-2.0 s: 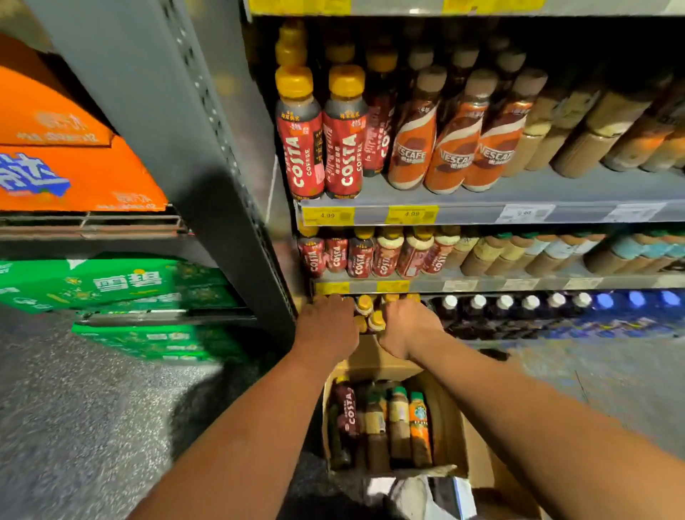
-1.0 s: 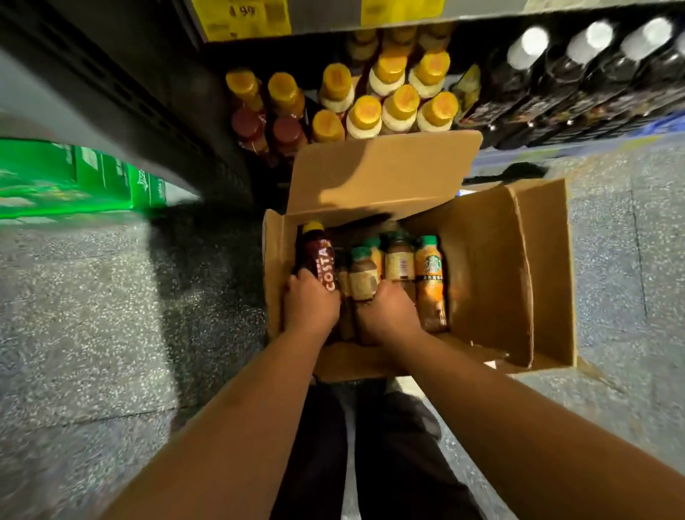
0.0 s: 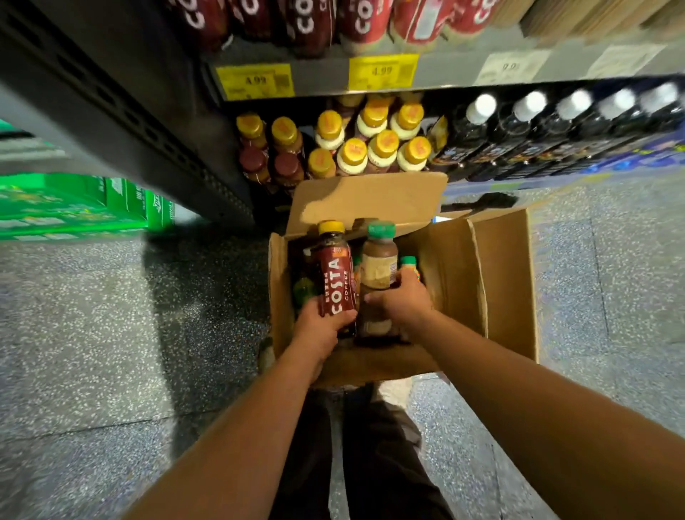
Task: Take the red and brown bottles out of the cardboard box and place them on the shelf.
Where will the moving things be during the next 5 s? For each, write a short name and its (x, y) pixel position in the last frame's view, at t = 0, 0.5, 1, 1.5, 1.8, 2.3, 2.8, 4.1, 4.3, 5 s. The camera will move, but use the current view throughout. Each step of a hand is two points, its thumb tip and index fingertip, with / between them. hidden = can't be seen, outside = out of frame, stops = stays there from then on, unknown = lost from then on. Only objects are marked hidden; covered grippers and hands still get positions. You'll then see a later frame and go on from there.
red Costa coffee bottle with yellow cap: (336, 278) (367, 113) hidden hidden hidden hidden hidden hidden hidden hidden
brown Starbucks latte bottle with cream label: (378, 279) (451, 150) outside hidden hidden hidden hidden hidden hidden hidden
left hand: (354, 309)/(333, 295) (443, 191)/(377, 158) outside unknown
right hand: (364, 295)/(383, 277) (422, 196)/(435, 165) outside unknown

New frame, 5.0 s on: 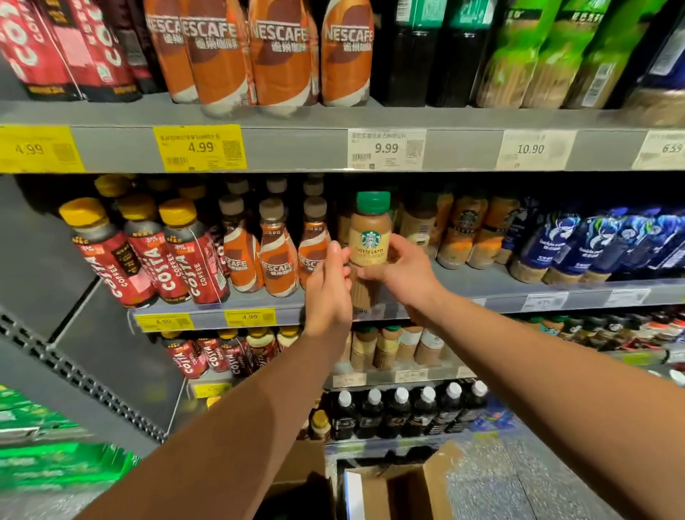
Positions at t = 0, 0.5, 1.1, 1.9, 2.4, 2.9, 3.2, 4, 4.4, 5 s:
brown Starbucks latte bottle with cream label: (369, 250) (355, 248) (351, 251) stops
brown Starbucks latte bottle with cream label: outside outside outside outside outside outside outside outside (276, 514) (282, 426)
orange Starbucks bottle with green cap: outside outside outside outside outside outside outside outside (307, 513) (326, 418)
left hand: (332, 245)/(349, 246) (331, 234)/(351, 241) (335, 262)/(340, 267) outside outside outside outside outside outside/(287, 519) (309, 439)/(290, 418)
right hand: (355, 276)/(366, 244) (349, 265)/(359, 238) (358, 267)/(362, 257) outside outside outside outside outside outside/(292, 517) (306, 456)/(294, 428)

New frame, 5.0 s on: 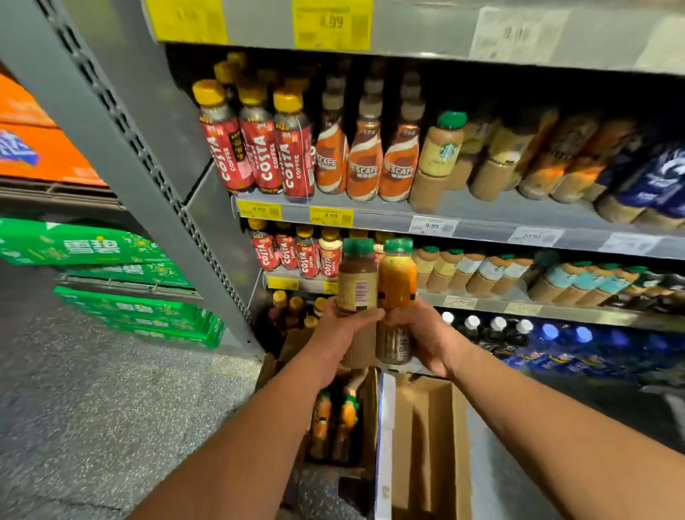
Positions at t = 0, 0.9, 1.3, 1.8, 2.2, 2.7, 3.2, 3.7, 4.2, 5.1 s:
brown Starbucks latte bottle with cream label: (358, 300) (406, 241) (460, 226) (492, 199) (502, 154) (486, 165) (486, 162) (483, 162) (479, 167) (479, 167)
orange Starbucks bottle with green cap: (396, 300) (455, 237) (515, 216) (538, 189) (539, 162) (523, 167) stops
left hand: (382, 310)/(364, 297) (411, 247)/(419, 245) (482, 231)/(471, 221) (519, 197)/(497, 185) (522, 155)/(508, 134) (498, 165)/(477, 151) (491, 167)/(462, 145) (490, 169)/(463, 159) (458, 227)/(449, 228) (316, 423)/(308, 421)
right hand: (378, 322)/(366, 304) (442, 243)/(430, 238) (492, 228)/(479, 221) (517, 208)/(511, 193) (516, 185)/(525, 156) (499, 186)/(513, 162) (503, 190)/(519, 166) (501, 189)/(516, 168) (488, 240)/(493, 239) (352, 425)/(359, 430)

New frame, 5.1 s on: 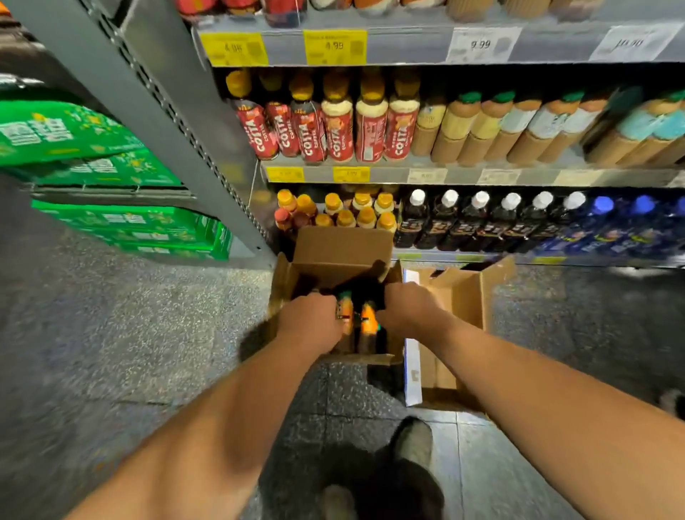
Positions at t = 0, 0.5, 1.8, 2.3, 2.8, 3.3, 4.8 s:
orange Starbucks bottle with green cap: (345, 319) (345, 319) (342, 303) (358, 262) (444, 191) (559, 100) outside
orange Starbucks bottle with green cap: (368, 327) (368, 327) (362, 301) (390, 260) (513, 187) (667, 94) outside
left hand: (341, 312)/(331, 312) (332, 326)/(330, 329) (348, 316)/(341, 302) (376, 284)/(372, 266) (480, 224)/(476, 200) (617, 144)/(580, 99) outside
right hand: (381, 312)/(389, 316) (366, 333)/(369, 334) (352, 320)/(359, 310) (372, 293)/(373, 271) (481, 249)/(467, 210) (588, 161)/(588, 123) outside

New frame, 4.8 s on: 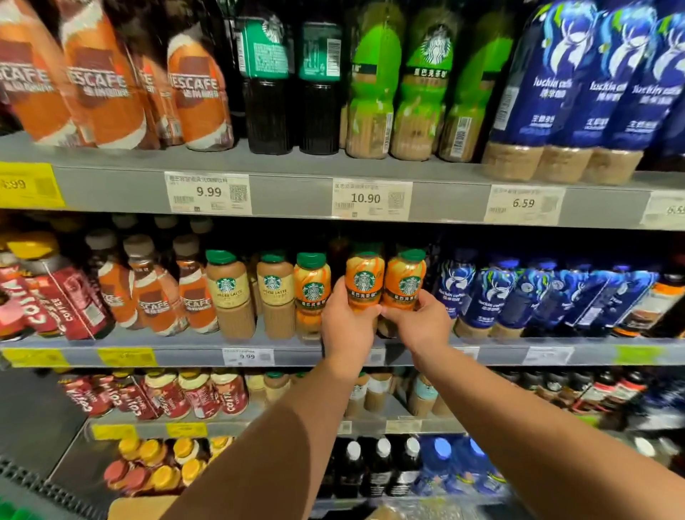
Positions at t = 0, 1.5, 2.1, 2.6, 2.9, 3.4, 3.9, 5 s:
orange Starbucks bottle with green cap: (312, 296) (317, 294) (346, 294) (353, 292) stops
orange Starbucks bottle with green cap: (364, 284) (386, 295) stops
orange Starbucks bottle with green cap: (402, 289) (423, 295) stops
left hand: (382, 306)/(365, 279) (306, 313)/(301, 290) (315, 301)/(334, 303) (310, 315)/(321, 334) (239, 393)/(237, 394) outside outside outside
right hand: (379, 309)/(393, 294) (300, 323)/(320, 305) (343, 327)/(346, 309) (348, 333)/(340, 336) (283, 400)/(295, 399) outside outside outside

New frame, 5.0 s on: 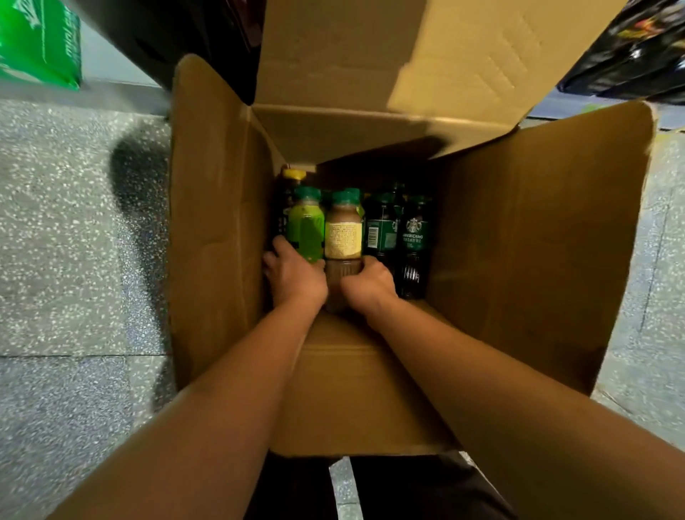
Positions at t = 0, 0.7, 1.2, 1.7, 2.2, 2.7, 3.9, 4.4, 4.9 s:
green Starbucks bottle: (306, 238) (395, 211) hidden hidden hidden hidden hidden hidden hidden
brown Starbucks latte bottle with cream label: (344, 247) (484, 220) hidden hidden hidden hidden hidden hidden hidden
left hand: (316, 259)/(282, 241) (427, 248)/(367, 185) unknown
right hand: (332, 278)/(351, 267) (441, 310)/(435, 233) unknown

